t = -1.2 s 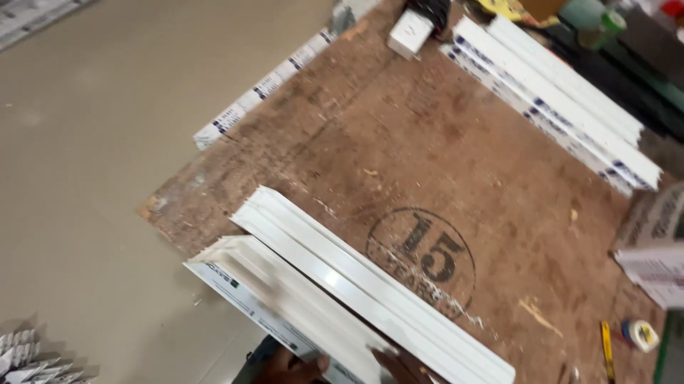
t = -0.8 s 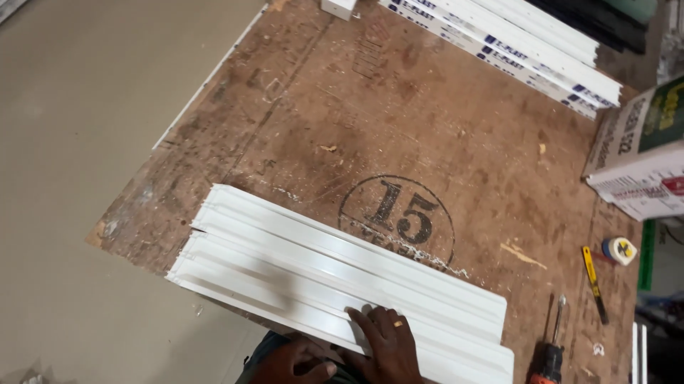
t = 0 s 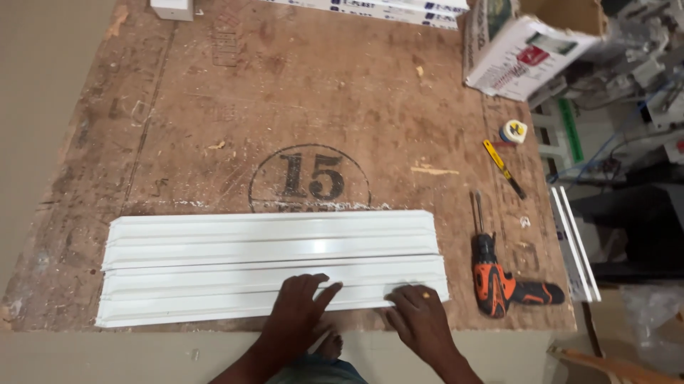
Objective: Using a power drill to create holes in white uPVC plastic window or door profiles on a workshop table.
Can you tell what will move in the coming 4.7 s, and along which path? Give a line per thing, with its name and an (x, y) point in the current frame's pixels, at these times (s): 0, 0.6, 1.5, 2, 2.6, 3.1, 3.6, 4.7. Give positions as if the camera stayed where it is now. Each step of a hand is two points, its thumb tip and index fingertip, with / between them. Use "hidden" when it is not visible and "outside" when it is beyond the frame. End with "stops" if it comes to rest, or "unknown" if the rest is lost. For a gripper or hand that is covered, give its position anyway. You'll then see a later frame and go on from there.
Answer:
white uPVC profile: (273, 290) (284, 279) (280, 280) (281, 297) (286, 295) (276, 297) stops
orange and black cordless drill: (495, 282) (495, 282) (491, 282) (489, 284) (530, 301) (487, 332) (468, 313) (470, 306)
left hand: (329, 328)/(338, 286) (352, 304)/(363, 259) (371, 309)/(393, 248) (369, 328)/(411, 267) (380, 333)/(400, 277) (380, 326)/(380, 257) stops
right hand: (390, 311)/(393, 298) (469, 264)/(474, 246) (518, 305)/(513, 272) (497, 311)/(500, 265) (523, 322)/(535, 272) (465, 355)/(463, 303) (453, 337)/(451, 288) (457, 331)/(451, 286)

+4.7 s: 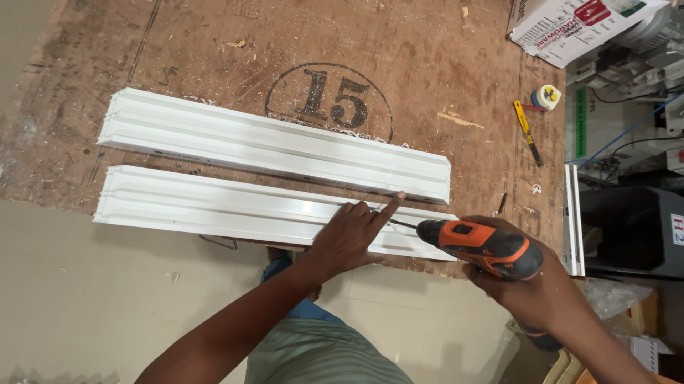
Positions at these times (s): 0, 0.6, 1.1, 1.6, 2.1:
orange and black cordless drill: (484, 246) (478, 206) (478, 205) (474, 206) (471, 201)
left hand: (381, 260)/(396, 192) (503, 241)/(511, 181) (504, 236)/(504, 182) (498, 239)/(494, 185) (496, 231)/(489, 183)
right hand: (464, 270)/(464, 227) (451, 241)/(459, 225) (458, 239)/(457, 223) stops

